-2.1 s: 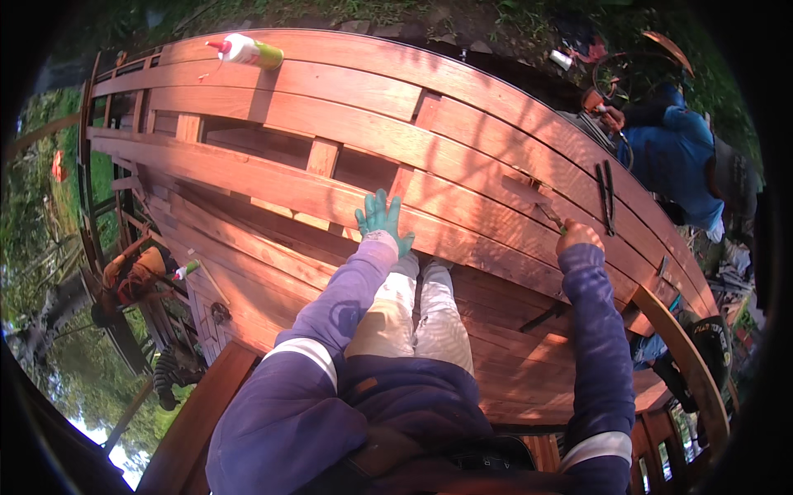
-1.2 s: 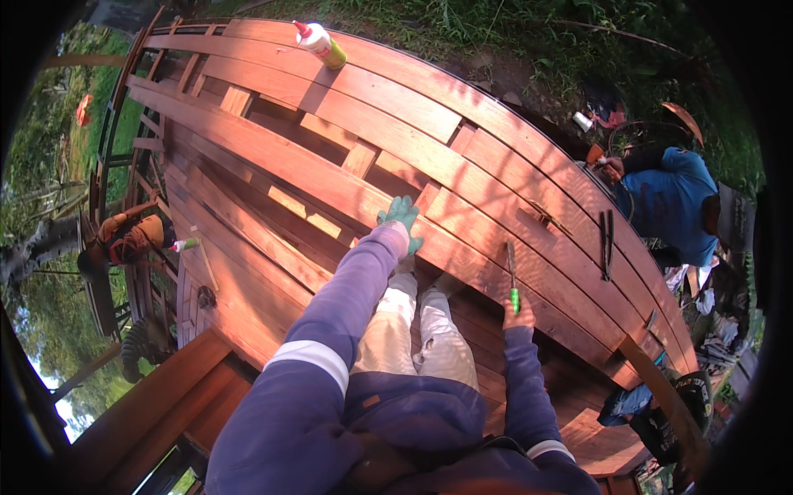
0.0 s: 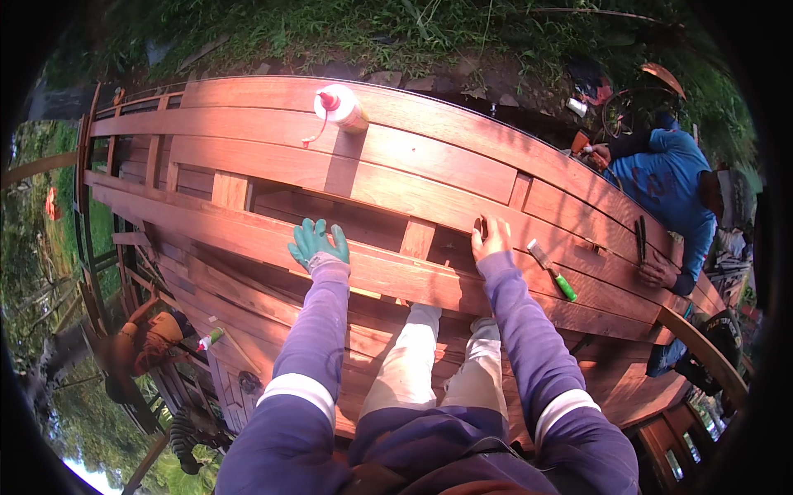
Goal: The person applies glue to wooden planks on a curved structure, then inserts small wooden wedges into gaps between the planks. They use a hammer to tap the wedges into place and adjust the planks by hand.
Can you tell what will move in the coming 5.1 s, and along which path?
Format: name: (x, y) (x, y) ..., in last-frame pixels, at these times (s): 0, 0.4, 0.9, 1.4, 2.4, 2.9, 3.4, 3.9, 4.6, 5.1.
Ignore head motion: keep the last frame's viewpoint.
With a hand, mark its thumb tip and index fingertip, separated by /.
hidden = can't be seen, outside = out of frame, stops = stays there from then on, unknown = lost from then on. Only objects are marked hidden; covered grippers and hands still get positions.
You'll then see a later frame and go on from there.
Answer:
glue bottle with red nozzle and green label: (342, 109) (342, 107) (363, 143) (588, 311) (616, 315) stops
left hand: (335, 228)/(320, 222) (345, 230)/(330, 224) (346, 230)/(332, 224) (329, 226)/(315, 217) (396, 290)/(357, 252) (383, 293)/(351, 250) (376, 282)/(352, 261) (440, 384)/(426, 367) (385, 383)/(389, 383) (207, 262)/(221, 261)
right hand: (475, 232)/(484, 215) (350, 145)/(371, 94) (362, 158)/(374, 132) (568, 307)/(591, 304) (582, 306)/(596, 306) (548, 286)/(558, 272) (530, 317)/(541, 304) (504, 361)/(510, 356) (402, 310)/(407, 302) (378, 274)/(393, 269)

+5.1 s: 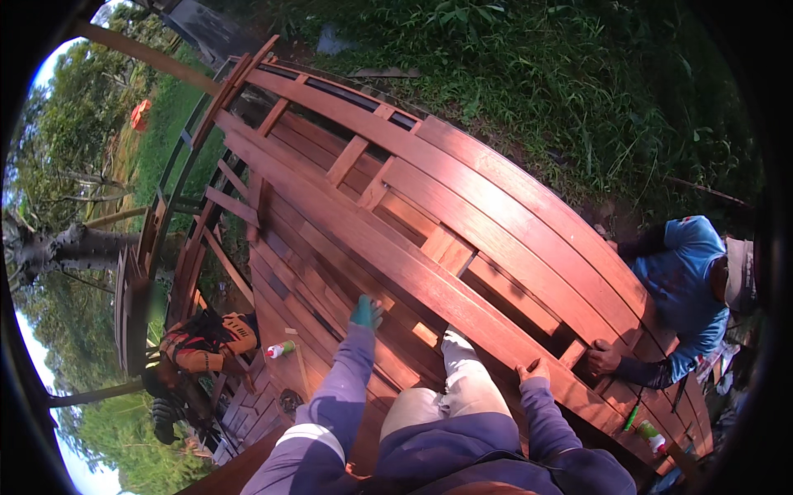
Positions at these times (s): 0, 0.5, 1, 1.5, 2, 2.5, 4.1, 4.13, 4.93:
shorter reddish wooden plank: (477, 229) (477, 229) (482, 258) (481, 259) (472, 263) (473, 261) (473, 286) stops
long reddish wooden plank: (452, 173) (452, 173) (452, 173) (452, 173) (464, 189) (459, 181) (476, 215) (478, 215) (522, 227)
left hand: (364, 294)/(370, 298) (362, 142)/(367, 152) (373, 134)/(383, 141) (375, 133)/(387, 142) (375, 131)/(382, 139) (376, 130)/(383, 138) (381, 148)/(387, 156) (382, 149)/(387, 157) (417, 156)/(418, 170)
right hand: (520, 368)/(534, 368) (484, 343)/(490, 347) (472, 240)/(490, 235) (448, 255)/(472, 249) (457, 251)/(478, 248) (469, 247)/(488, 248) (516, 259)/(516, 273) (517, 260)/(517, 275) (553, 266)/(542, 273)

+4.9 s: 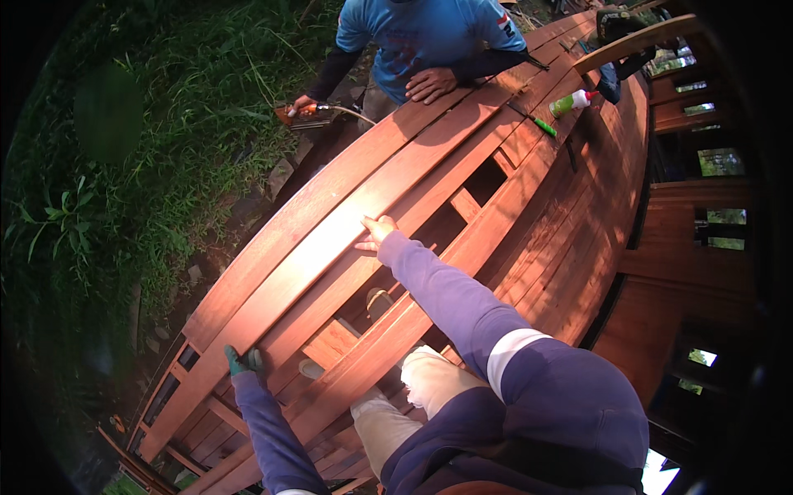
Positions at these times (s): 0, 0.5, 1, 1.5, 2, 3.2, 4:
shorter reddish wooden plank: (362, 262) (332, 260) (524, 414) stops
long reddish wooden plank: (312, 257) (293, 269) stops
left hand: (224, 343)/(239, 340) (256, 340)/(261, 347) (342, 418)/(334, 416) (370, 409)/(363, 403) (418, 400)/(412, 392) (550, 410)/(544, 407) (617, 292)/(607, 289)
right hand: (361, 215)/(366, 225) (378, 299)/(381, 301) (364, 447)/(362, 446) (366, 422)/(362, 418) (350, 431)/(341, 427) (464, 449)/(457, 446) (601, 364)/(597, 362)

